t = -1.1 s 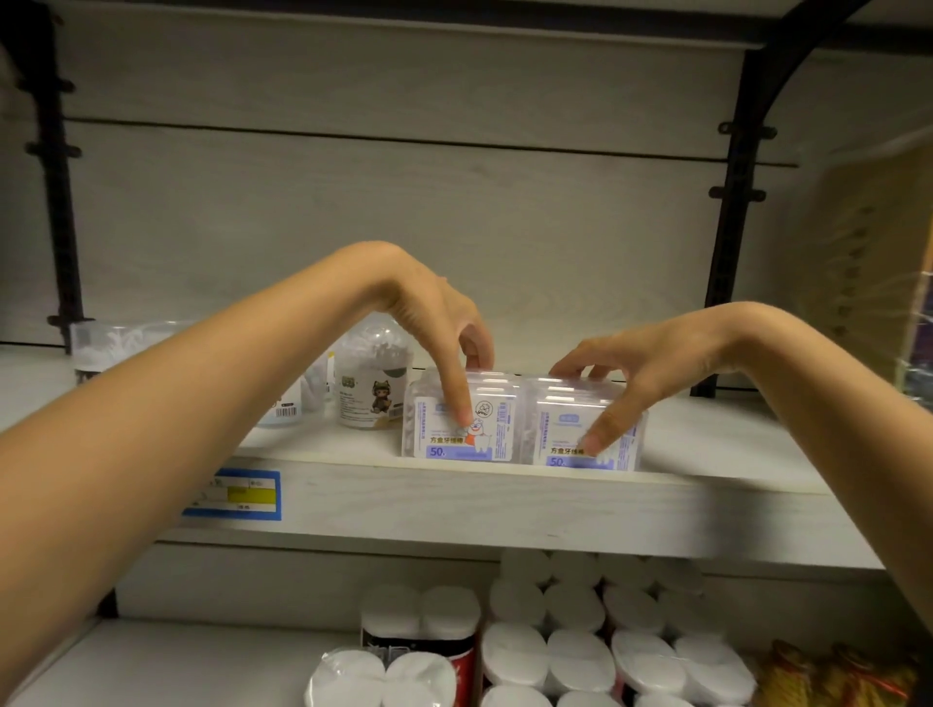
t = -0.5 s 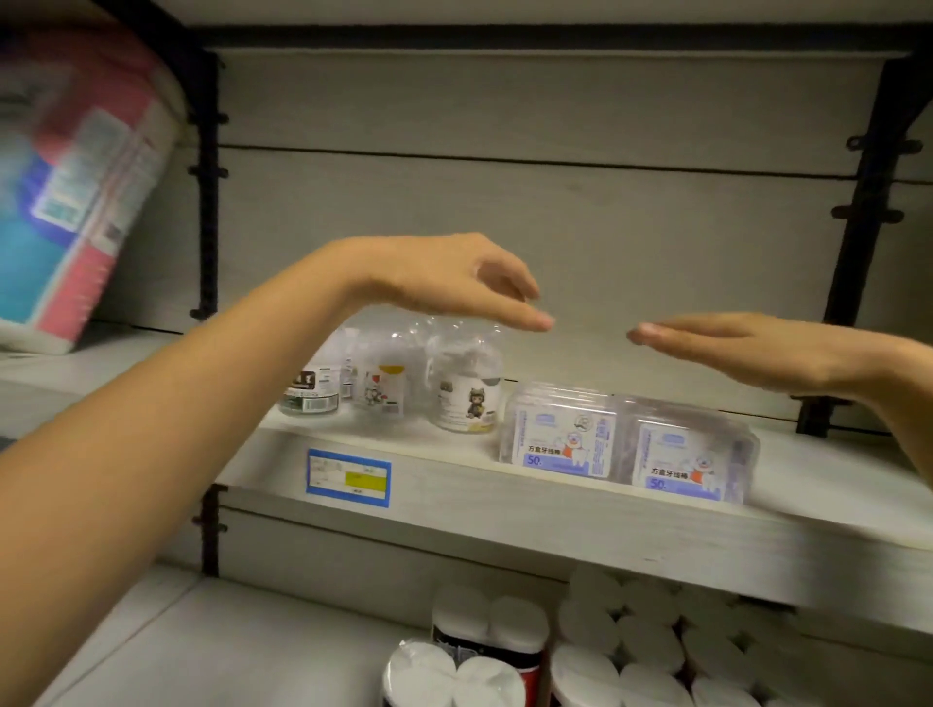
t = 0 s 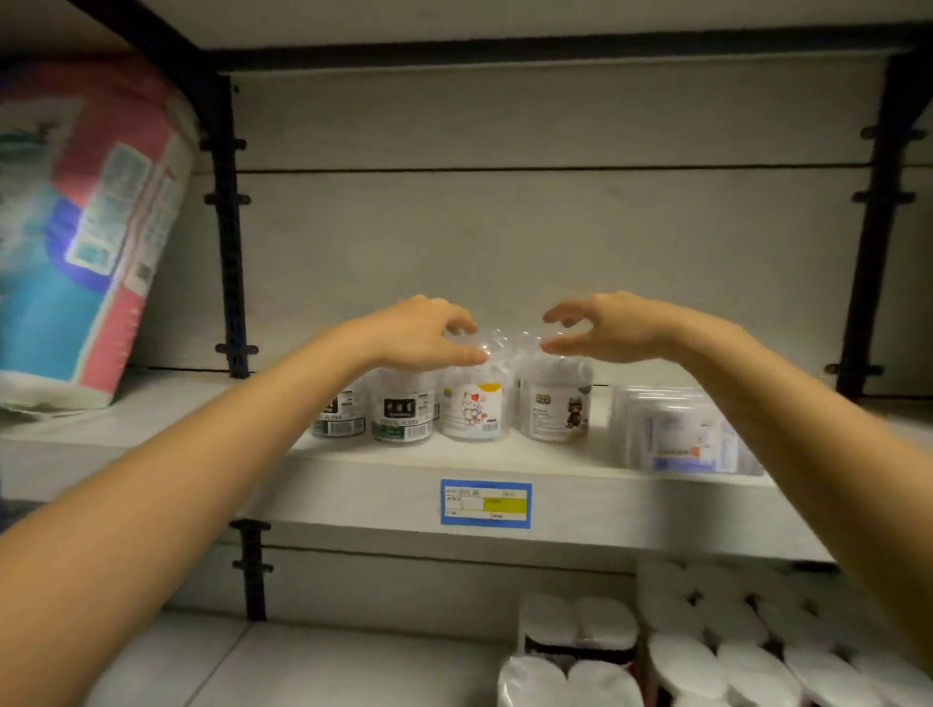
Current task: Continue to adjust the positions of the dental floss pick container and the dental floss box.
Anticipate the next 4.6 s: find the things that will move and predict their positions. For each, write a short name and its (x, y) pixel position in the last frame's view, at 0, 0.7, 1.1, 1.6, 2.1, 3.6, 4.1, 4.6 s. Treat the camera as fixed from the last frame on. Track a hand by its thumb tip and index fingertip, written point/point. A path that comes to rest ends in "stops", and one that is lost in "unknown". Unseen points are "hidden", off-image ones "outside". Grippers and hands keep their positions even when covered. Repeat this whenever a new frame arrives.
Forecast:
domed floss pick container with white cat label: (475, 394) (487, 412) stops
domed floss pick container with dark cartoon label: (555, 394) (579, 414) stops
round dental floss jar with black label: (338, 408) (338, 408) (338, 408) (338, 408) (338, 408) (311, 407) stops
round dental floss jar with black label: (402, 401) (402, 401) (402, 401) (402, 401) (402, 401) (389, 410) stops
clear domed floss pick container: hidden hidden (552, 370) (566, 377) (577, 382) hidden hidden hidden
clear round floss pick jar: hidden hidden hidden hidden hidden hidden (363, 375) (343, 383)
left hand: (490, 355)/(477, 329) (517, 370)/(500, 342) (523, 294)/(502, 309) (509, 347)/(498, 345) (526, 348)/(523, 347) (320, 371)/(334, 358) (362, 349)/(378, 339) (358, 347)/(375, 353)
right hand: (536, 344)/(538, 318) (540, 377)/(545, 344) (544, 292)/(547, 293) (537, 349)/(531, 332) (574, 349)/(558, 344) (353, 385)/(388, 357) (392, 346)/(400, 336) (393, 346)/(400, 347)

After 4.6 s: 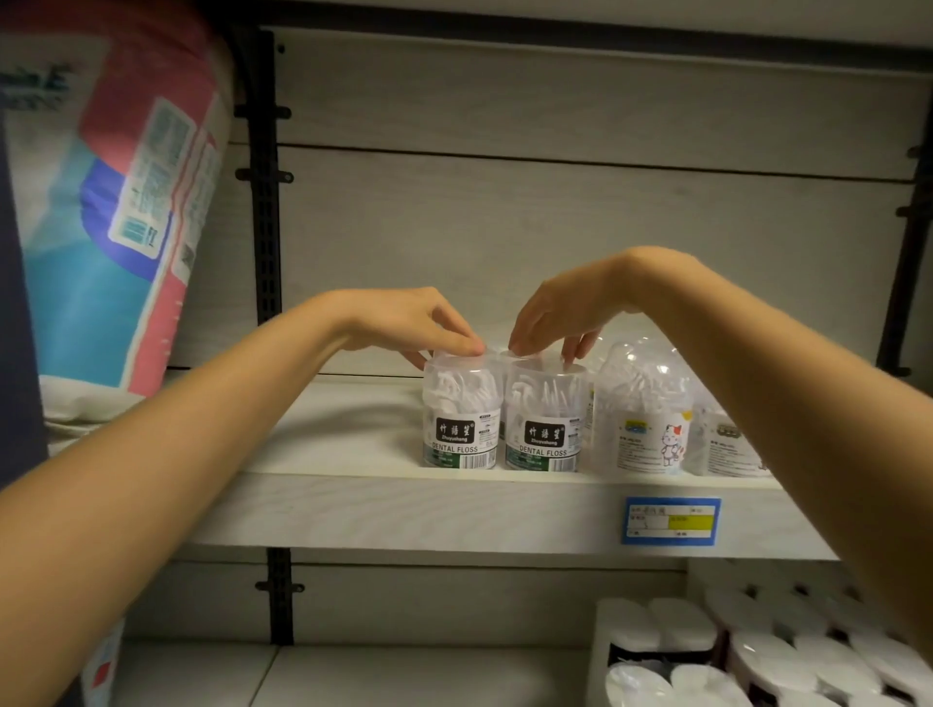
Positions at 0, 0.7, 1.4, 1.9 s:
left hand: (485, 349)/(490, 356) (469, 341)/(473, 338) (491, 336)/(488, 350) (419, 308)/(413, 321)
right hand: (517, 348)/(508, 349) (508, 331)/(497, 328) (535, 324)/(500, 343) (875, 274)/(824, 261)

